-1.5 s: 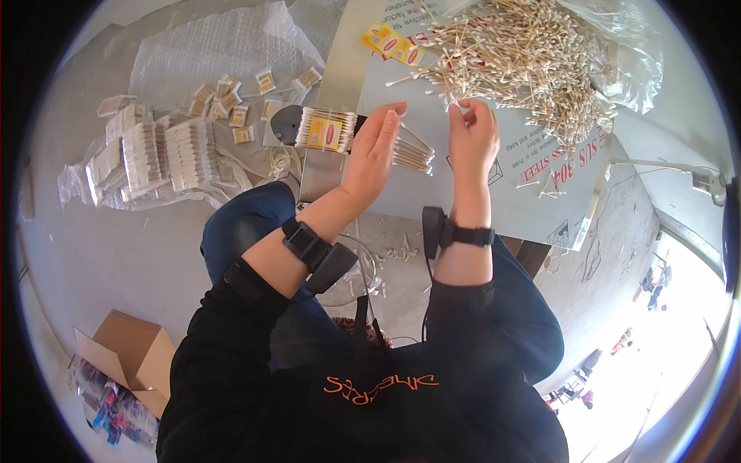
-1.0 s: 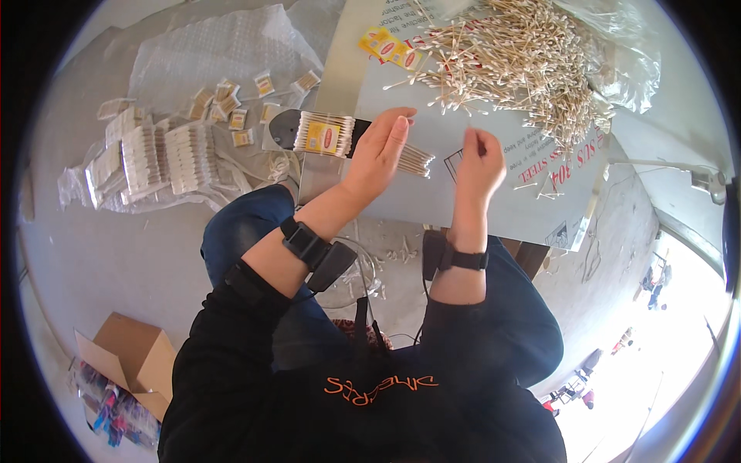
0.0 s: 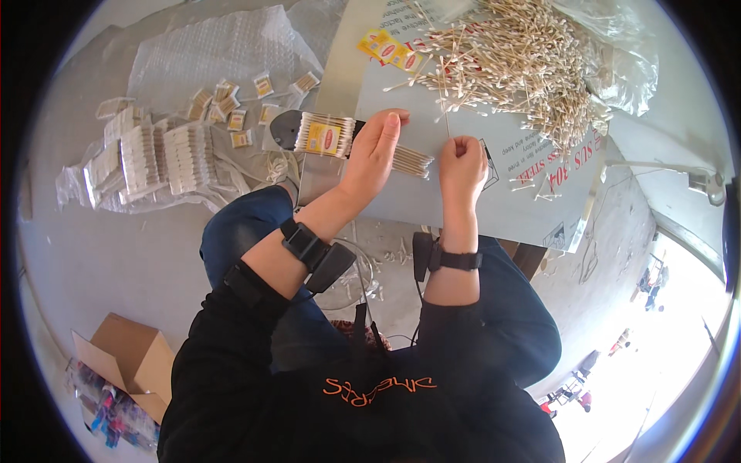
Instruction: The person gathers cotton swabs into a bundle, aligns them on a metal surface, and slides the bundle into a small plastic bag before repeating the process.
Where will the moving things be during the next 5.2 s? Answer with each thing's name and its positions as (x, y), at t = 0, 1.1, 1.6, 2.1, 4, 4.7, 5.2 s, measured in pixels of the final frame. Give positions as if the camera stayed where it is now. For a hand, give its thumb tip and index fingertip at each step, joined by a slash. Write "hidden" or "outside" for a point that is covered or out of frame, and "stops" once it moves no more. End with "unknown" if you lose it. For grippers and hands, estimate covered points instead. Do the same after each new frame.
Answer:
right hand: (450, 141)/(453, 147) (431, 142)/(435, 139) (433, 146)/(439, 146) (420, 152)/(432, 150) (402, 99)/(407, 86) (436, 146)/(432, 138) (436, 147)/(434, 130)

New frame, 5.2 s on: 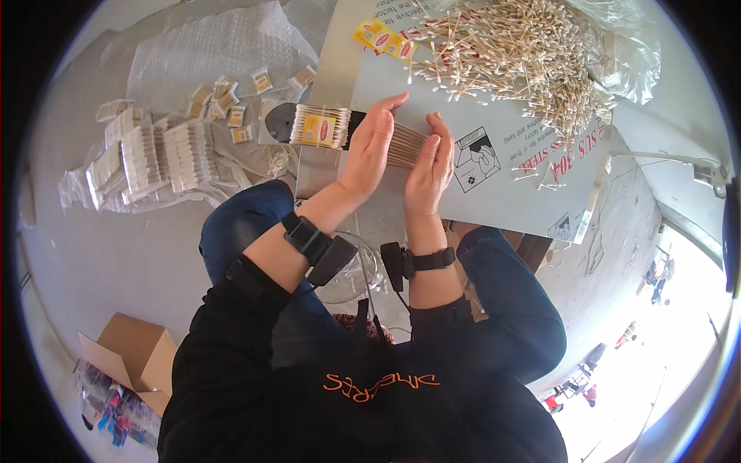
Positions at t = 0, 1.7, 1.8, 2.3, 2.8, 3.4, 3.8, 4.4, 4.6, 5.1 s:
bundle of cotton swabs: (403, 146) (413, 140) (415, 141) (411, 145) (400, 136) (392, 133) stops
left hand: (387, 113)/(406, 100) (409, 128)/(429, 117) (409, 128)/(428, 117) (401, 124)/(419, 107) (394, 112)/(404, 90) (381, 105)/(397, 86) (378, 105)/(393, 86) (372, 134)/(381, 106) (375, 137)/(387, 107) (383, 130)/(392, 103)
right hand: (434, 136)/(433, 119) (417, 167)/(424, 162) (417, 163)/(423, 160) (415, 161)/(436, 147) (394, 153)/(417, 115) (397, 146)/(412, 112) (404, 137)/(420, 107) stops

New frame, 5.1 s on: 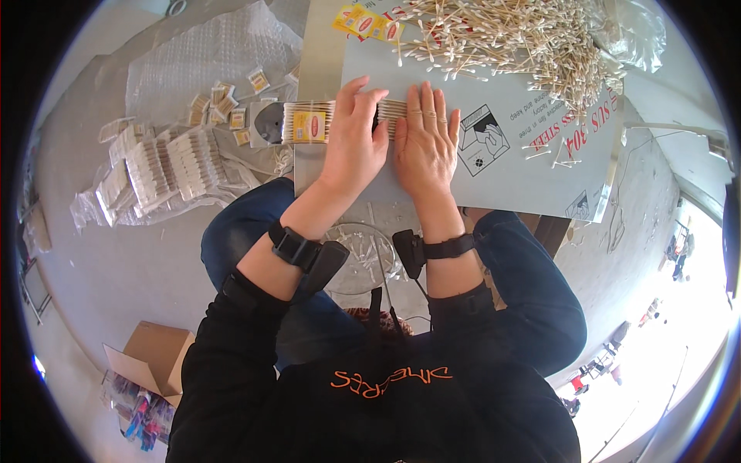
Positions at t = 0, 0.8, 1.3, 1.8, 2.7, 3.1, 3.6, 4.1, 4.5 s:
left hand: (379, 117)/(384, 89) (374, 93)/(389, 74) (378, 96)/(395, 70) (381, 94)/(404, 76) unknown

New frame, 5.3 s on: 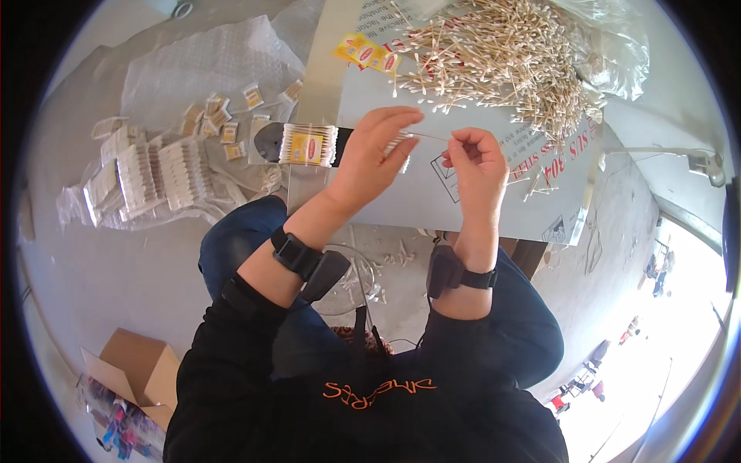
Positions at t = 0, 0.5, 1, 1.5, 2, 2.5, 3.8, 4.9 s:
bundle of cotton swabs: (397, 153) (397, 153) (397, 153) (397, 153) (397, 153) (397, 153) (397, 153) (380, 149)
single cotton swab: (431, 137) (404, 119) (392, 130) (391, 130) (392, 131) (402, 135) hidden hidden
left hand: (413, 138)/(417, 116) (398, 130)/(404, 125) (381, 108)/(401, 108) (379, 109)/(396, 108) (381, 113)/(395, 112) (388, 119)/(402, 118) (372, 108)/(389, 109) (346, 105)/(374, 98)
right hand: (454, 140)/(456, 135) (403, 141)/(407, 135) (396, 149)/(394, 142) (397, 147)/(392, 148) (401, 145)/(392, 147) (408, 143)/(404, 150) (448, 113)/(463, 112) (405, 152)/(404, 149)

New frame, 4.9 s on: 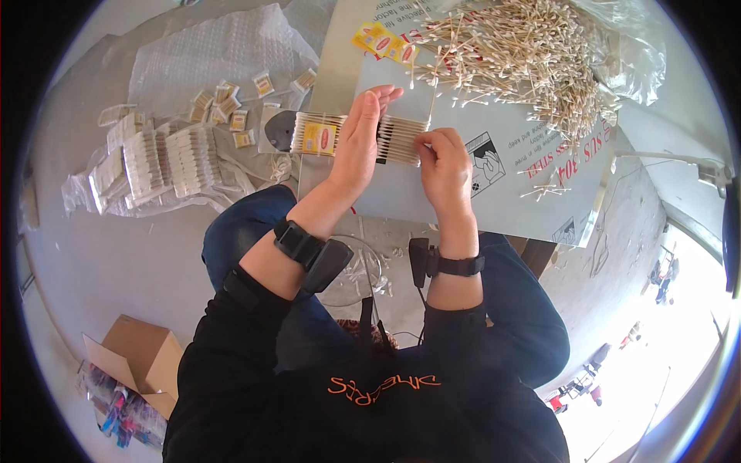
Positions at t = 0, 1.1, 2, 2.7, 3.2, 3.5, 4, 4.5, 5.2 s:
small plastic swab bag with yellow label: (317, 135) (326, 133) (328, 133) (321, 134) (324, 138) (334, 138) (335, 133) hidden hidden
bundle of cotton swabs: (399, 141) (380, 144) (361, 137) hidden hidden hidden hidden hidden hidden
left hand: (365, 95)/(393, 89) (326, 118)/(325, 87) (333, 118)/(327, 86) (290, 98)/(312, 82) (290, 100)/(318, 83) (320, 117)/(321, 83) (326, 135)/(328, 97) (323, 130)/(324, 97) (278, 138)/(269, 105)
right hand: (422, 146)/(421, 143) (384, 162)/(402, 125) (384, 145)/(391, 113) (352, 124)/(359, 95) (371, 128)/(368, 106) (379, 129)/(375, 105) (347, 132)/(365, 101) (294, 139)/(319, 97) (233, 171)/(245, 116)

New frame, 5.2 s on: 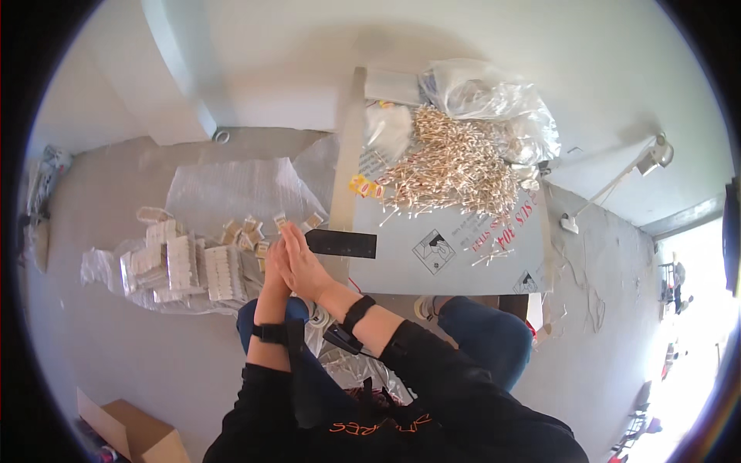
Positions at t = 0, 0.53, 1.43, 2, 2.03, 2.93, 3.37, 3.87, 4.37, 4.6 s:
small plastic swab bag with yellow label: hidden hidden hidden (365, 262) (366, 263) (395, 285) (398, 266) (398, 270) (397, 281) (392, 276)
left hand: (298, 254)/(292, 230) (352, 278)/(346, 246) (375, 269)/(351, 223) (380, 258)/(339, 196) (381, 259)/(343, 198) (396, 259)/(394, 248) (383, 245)/(384, 240) (381, 251)/(383, 241) (389, 257)/(390, 253) (380, 253)/(383, 251)
right hand: (276, 261)/(286, 227) (312, 332)/(315, 276) (323, 343)/(319, 293) (379, 285)/(380, 270) (382, 284)/(382, 271) (408, 253)/(412, 255) (408, 247)/(412, 245) (415, 249)/(418, 248) (406, 260)/(413, 258) (401, 262)/(408, 259)

